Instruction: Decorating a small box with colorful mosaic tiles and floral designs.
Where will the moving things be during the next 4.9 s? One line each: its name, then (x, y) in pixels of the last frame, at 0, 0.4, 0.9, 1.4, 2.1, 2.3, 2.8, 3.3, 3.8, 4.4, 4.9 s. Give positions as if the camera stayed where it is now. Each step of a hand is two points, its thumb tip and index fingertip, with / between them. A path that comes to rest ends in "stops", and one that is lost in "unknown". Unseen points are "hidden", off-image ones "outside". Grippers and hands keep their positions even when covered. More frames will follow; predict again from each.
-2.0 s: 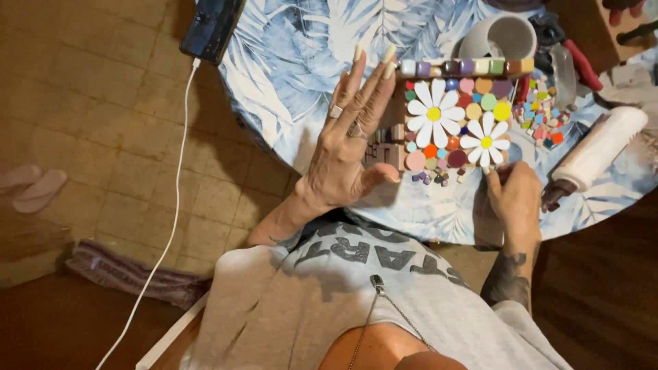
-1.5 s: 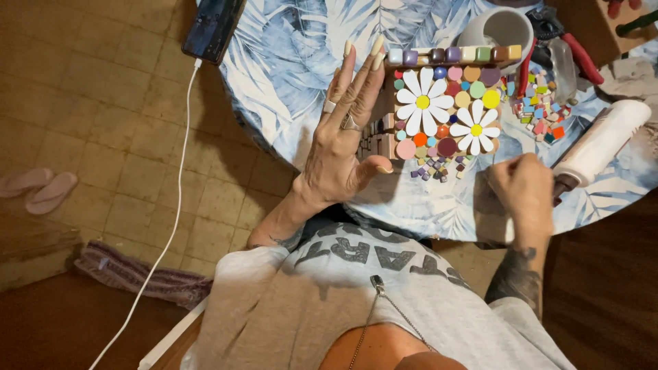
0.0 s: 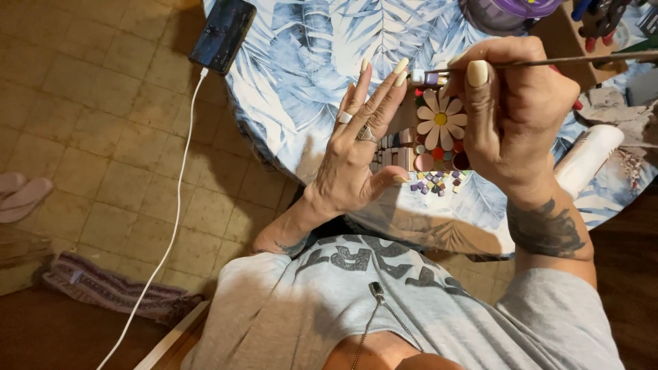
long thin wooden stick: (545, 63) (541, 61) (543, 63) (545, 60) (546, 62) (546, 67) (546, 69) (546, 69) (554, 77) (547, 75) (545, 73)
left hand: (400, 182)/(400, 89) (401, 181)/(400, 89) (401, 184)/(400, 90) (402, 184)/(400, 88) (401, 185)/(400, 90) (402, 185)/(399, 90) (403, 185)/(401, 90) (398, 183)/(397, 83) (366, 164)/(388, 81) (359, 165)/(382, 87) (358, 166)/(381, 90)
right hand: (480, 63)/(465, 59) (476, 64)/(463, 65) (474, 64)/(461, 67) (479, 62)/(466, 63) (480, 65)/(466, 66) (477, 67)/(464, 68) (473, 71)/(459, 68) (471, 71)/(458, 69) (463, 84)/(450, 78) stops

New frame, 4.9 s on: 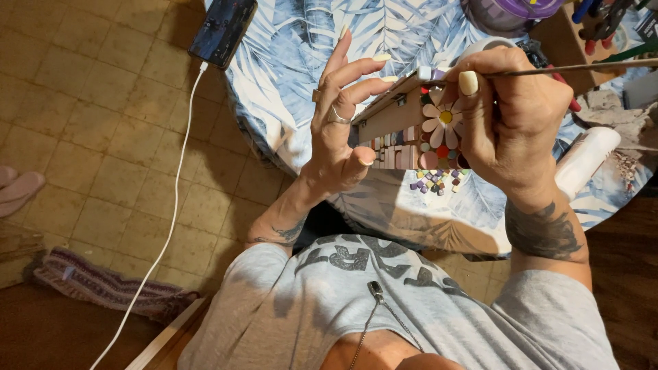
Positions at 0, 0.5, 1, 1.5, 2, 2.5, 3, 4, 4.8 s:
long thin wooden stick: (555, 70) (570, 84) (583, 209) (542, 117) (326, 66) (329, 79) (329, 74) hidden (507, 158)
left hand: (364, 162)/(388, 85) (382, 156)/(385, 107) (427, 177)/(434, 159) (413, 190)/(405, 165) (385, 157)/(380, 137) (363, 140)/(358, 128) (367, 140)/(362, 127) (351, 150)/(359, 140) (341, 132)/(332, 147)
right hand: (471, 75)/(459, 71) (495, 84)/(479, 82) (481, 189)/(452, 186) (656, 99)/(610, 99) (444, 84)/(455, 51) (450, 71)/(447, 57) (440, 73)/(446, 59) (644, 93)/(614, 111) (517, 183)/(516, 175)

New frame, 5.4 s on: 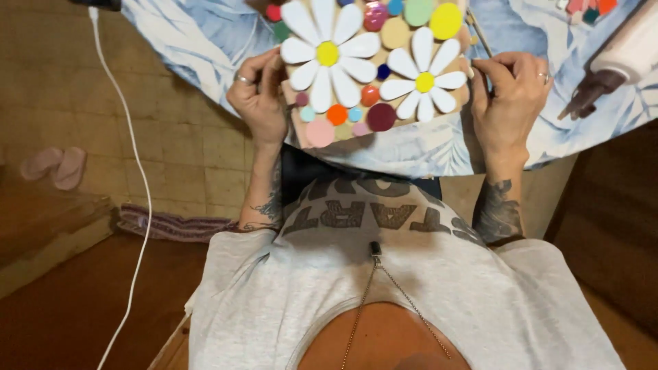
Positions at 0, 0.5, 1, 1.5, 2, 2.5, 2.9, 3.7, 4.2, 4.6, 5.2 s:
small green square tile: hidden hidden hidden (450, 145) (454, 139) (450, 163) (452, 162) (458, 160) (464, 203) outside outside
left hand: (274, 58)/(277, 52) (254, 88)/(268, 97) (371, 161)/(387, 169) (395, 153)/(440, 144) (422, 174)/(448, 133) (413, 189)/(452, 164) (320, 303)/(441, 188) (382, 136)/(471, 153) (380, 290)/(448, 211) (209, 150)/(226, 106) (208, 95)/outside
right hand: (478, 67)/(478, 63) (490, 69)/(492, 69) (485, 115)/(484, 111) (448, 145)/(497, 126) (448, 150)/(461, 129) (456, 166)/(462, 152) (432, 235)/(406, 196) (453, 181)/(480, 154) (455, 228)/(473, 198) (383, 3)/outside outside

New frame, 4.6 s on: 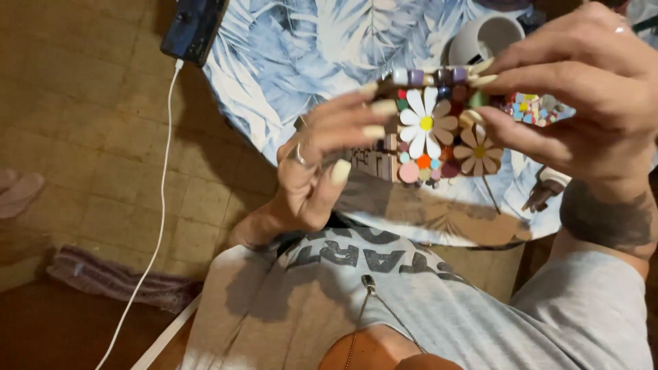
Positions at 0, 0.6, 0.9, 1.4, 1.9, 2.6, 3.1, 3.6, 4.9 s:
small green square tile: (475, 100) (431, 72) (429, 70) (428, 71) (428, 71) (428, 71) (428, 71) (428, 71) hidden
left hand: (348, 165)/(375, 137) (360, 130)/(370, 47) (362, 137)/(376, 53) (367, 133)/(378, 53) (378, 104)/(398, 43) (381, 108)/(398, 39) (356, 96)/(374, 39) (298, 164)/(346, 17) (482, 80)/(512, 27)
right hand: (469, 103)/(492, 81) (422, 72)/(434, 54) (421, 73)/(429, 55) (431, 75)/(441, 26) (463, 130)/(424, 65) (458, 128)/(425, 66) (491, 155)/(496, 141) (551, 151)/(549, 149) (576, 62)/(589, 26)

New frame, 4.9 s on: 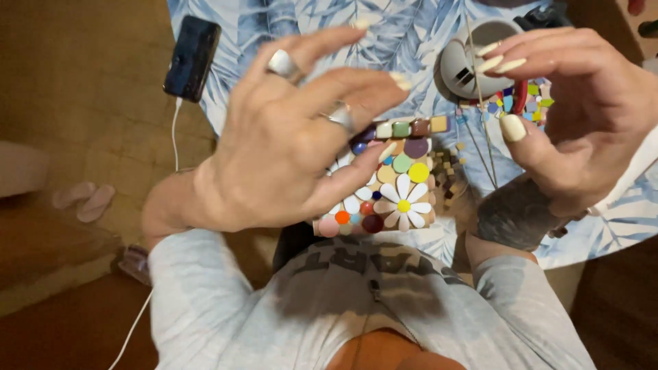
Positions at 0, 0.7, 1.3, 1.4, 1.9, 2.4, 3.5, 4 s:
left hand: (383, 145)/(399, 92) (424, 136)/(407, 123) (426, 123)/(397, 133) (426, 123)/(400, 133) (397, 153)/(392, 116) (399, 137)/(376, 136) stops
right hand: (506, 112)/(521, 69) (558, 108)/(580, 81) (555, 113)/(575, 87) (555, 113)/(571, 87) (549, 109)/(568, 90) (534, 109)/(554, 89) (529, 112)/(549, 92) (526, 111)/(546, 89)

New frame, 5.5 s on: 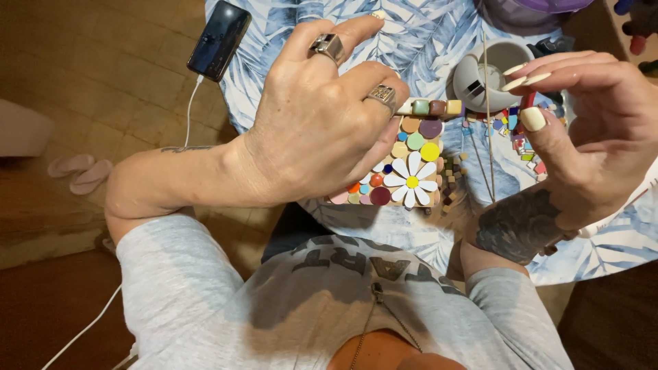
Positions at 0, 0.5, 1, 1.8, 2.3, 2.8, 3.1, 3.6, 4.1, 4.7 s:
left hand: (392, 110)/(383, 107) (393, 110)/(385, 105) (394, 112)/(381, 103) (372, 113)/(361, 112) (373, 112)/(368, 108) (376, 115)/(369, 106) (374, 116)/(367, 109) (363, 115)/(356, 97) (359, 107)/(350, 106) (359, 107)/(352, 111)
right hand: (525, 104)/(548, 85) (530, 104)/(549, 85) (524, 105)/(546, 85) (513, 101)/(536, 85) (513, 103)/(535, 86) (510, 101)/(533, 83) (508, 103)/(532, 84) (507, 103)/(528, 85) stops

